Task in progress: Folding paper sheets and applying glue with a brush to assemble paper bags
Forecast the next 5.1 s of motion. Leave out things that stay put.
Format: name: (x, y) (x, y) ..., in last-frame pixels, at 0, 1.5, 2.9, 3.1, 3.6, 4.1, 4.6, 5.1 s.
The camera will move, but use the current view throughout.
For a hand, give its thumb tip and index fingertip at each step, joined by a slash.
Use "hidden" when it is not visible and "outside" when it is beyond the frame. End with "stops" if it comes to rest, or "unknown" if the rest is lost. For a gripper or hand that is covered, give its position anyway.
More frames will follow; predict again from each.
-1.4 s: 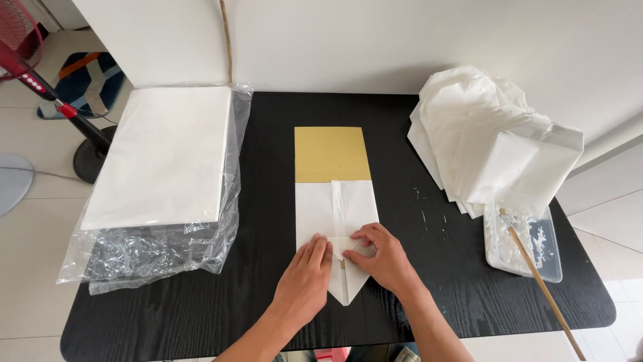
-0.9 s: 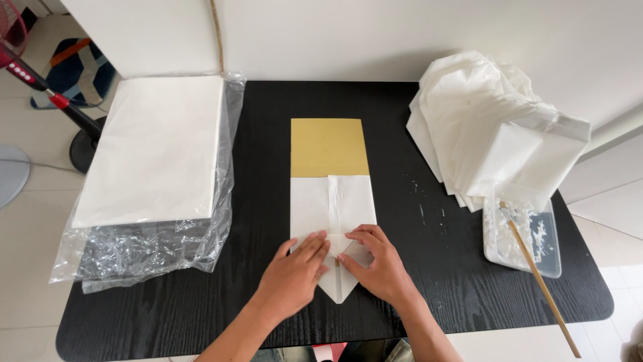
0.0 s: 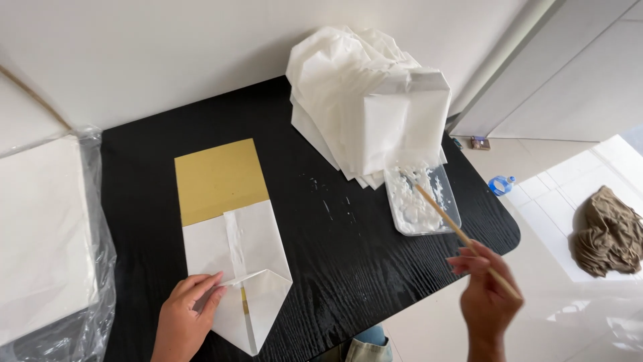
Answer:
wooden-handled glue brush: (462, 236) (318, 267) (308, 271) (301, 272) (297, 273) (296, 274) (289, 285) (299, 282)
white paper bag with yellow card insert: (233, 241) (222, 243) stops
left hand: (224, 292)/(222, 273) (213, 290)/(222, 269) (213, 294)/(221, 272) (213, 294)/(220, 273) (211, 298)/(218, 264) stops
right hand: (479, 254)/(473, 245) (342, 260)/(338, 262) (326, 260)/(329, 260) (318, 262)/(321, 262) (309, 264)/(315, 262) (311, 267)/(313, 263) (297, 285)/(303, 281) (310, 284)/(315, 279)

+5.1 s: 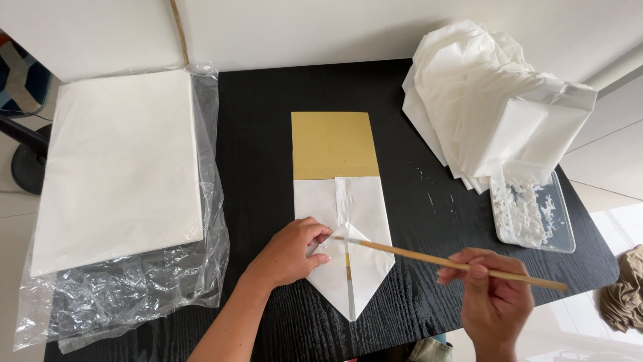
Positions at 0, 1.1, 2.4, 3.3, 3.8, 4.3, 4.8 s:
wooden-handled glue brush: (448, 262) (469, 253) (477, 258) (487, 260) (461, 265) (438, 260) (442, 263)
left hand: (328, 261)/(331, 238) (328, 261)/(331, 239) (328, 260)/(331, 237) (328, 260)/(331, 238) (338, 267)/(342, 219) (343, 269)/(342, 201) (341, 269)/(342, 203)
right hand: (475, 266)/(475, 264) (513, 256)/(510, 256) (517, 261)/(515, 261) (538, 269)/(528, 264) (508, 274)/(501, 267) (481, 261)/(472, 260) (481, 266)/(472, 262)

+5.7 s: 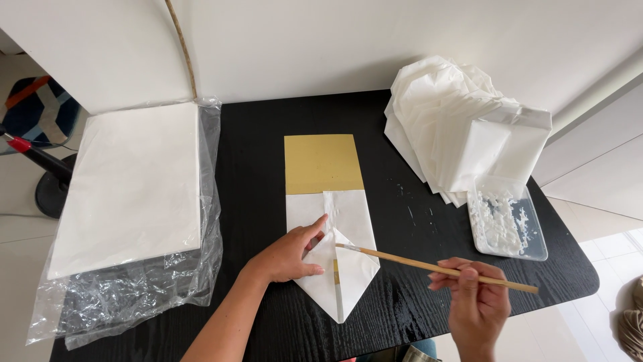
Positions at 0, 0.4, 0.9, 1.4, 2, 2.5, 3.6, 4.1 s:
wooden-handled glue brush: (434, 267) (442, 265) (434, 266) (426, 263) (413, 260) (441, 262) (412, 252) (430, 254)
right hand: (467, 271)/(463, 268) (475, 266)/(470, 264) (466, 265)/(461, 265) (455, 261)/(451, 261) (444, 260)/(439, 258) (474, 261)/(468, 259) (445, 250)/(440, 248) (470, 253)/(463, 252)

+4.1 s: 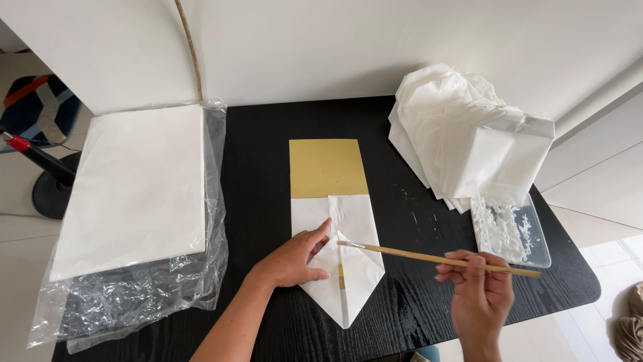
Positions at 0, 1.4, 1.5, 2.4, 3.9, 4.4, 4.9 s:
wooden-handled glue brush: (437, 259) (428, 247) (432, 248) (440, 261) (448, 262) (457, 268) (445, 263)
right hand: (477, 259)/(470, 258) (467, 248)/(459, 246) (474, 248)/(467, 248) (476, 261)/(470, 261) (490, 267)/(483, 264) (501, 270)/(493, 270) (482, 263)/(475, 261)

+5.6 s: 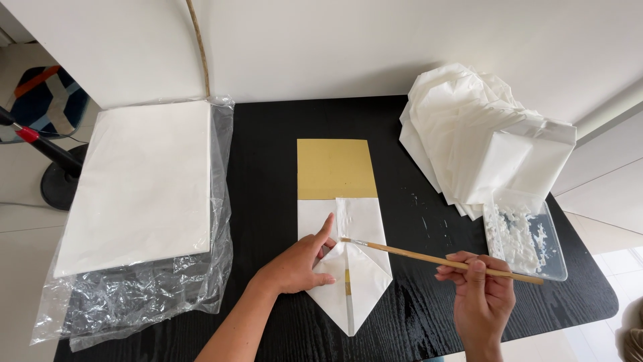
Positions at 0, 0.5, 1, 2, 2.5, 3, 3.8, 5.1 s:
wooden-handled glue brush: (440, 260) (440, 253) (443, 263) (427, 269) (440, 269) (435, 270) (436, 265) (440, 249)
right hand: (479, 263)/(471, 263) (479, 255)/(471, 254) (477, 263)/(470, 261) (462, 271)/(454, 269) (478, 273)/(470, 270) (477, 273)/(469, 271) (475, 270)/(468, 268) (474, 245)/(468, 245)

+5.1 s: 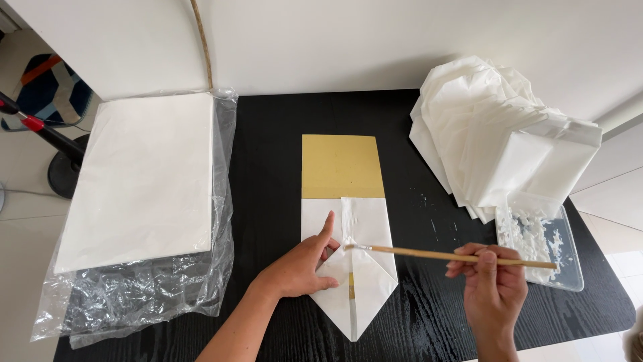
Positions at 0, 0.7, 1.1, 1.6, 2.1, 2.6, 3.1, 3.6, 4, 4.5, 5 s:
wooden-handled glue brush: (450, 256) (454, 264) (454, 271) (446, 275) (442, 272) (477, 281) (562, 282) (581, 303) stops
left hand: (339, 286)/(331, 210) (340, 286)/(331, 210) (339, 287)/(331, 211) (338, 288)/(331, 211) (339, 288)/(332, 211) (340, 288)/(332, 212) (342, 288)/(334, 212) (357, 277)/(336, 220) (374, 309)/(359, 239) (355, 284)/(360, 250) (333, 295)/(340, 268)
right hand: (486, 254)/(480, 254) (493, 262)/(483, 263) (489, 268)/(479, 267) (478, 270)/(470, 271) (473, 267)/(463, 267) (514, 276)/(505, 276) outside/(637, 315) (589, 316)/(584, 310) (508, 353)/(521, 360) (385, 292)/(386, 258) (375, 291)/(361, 270)

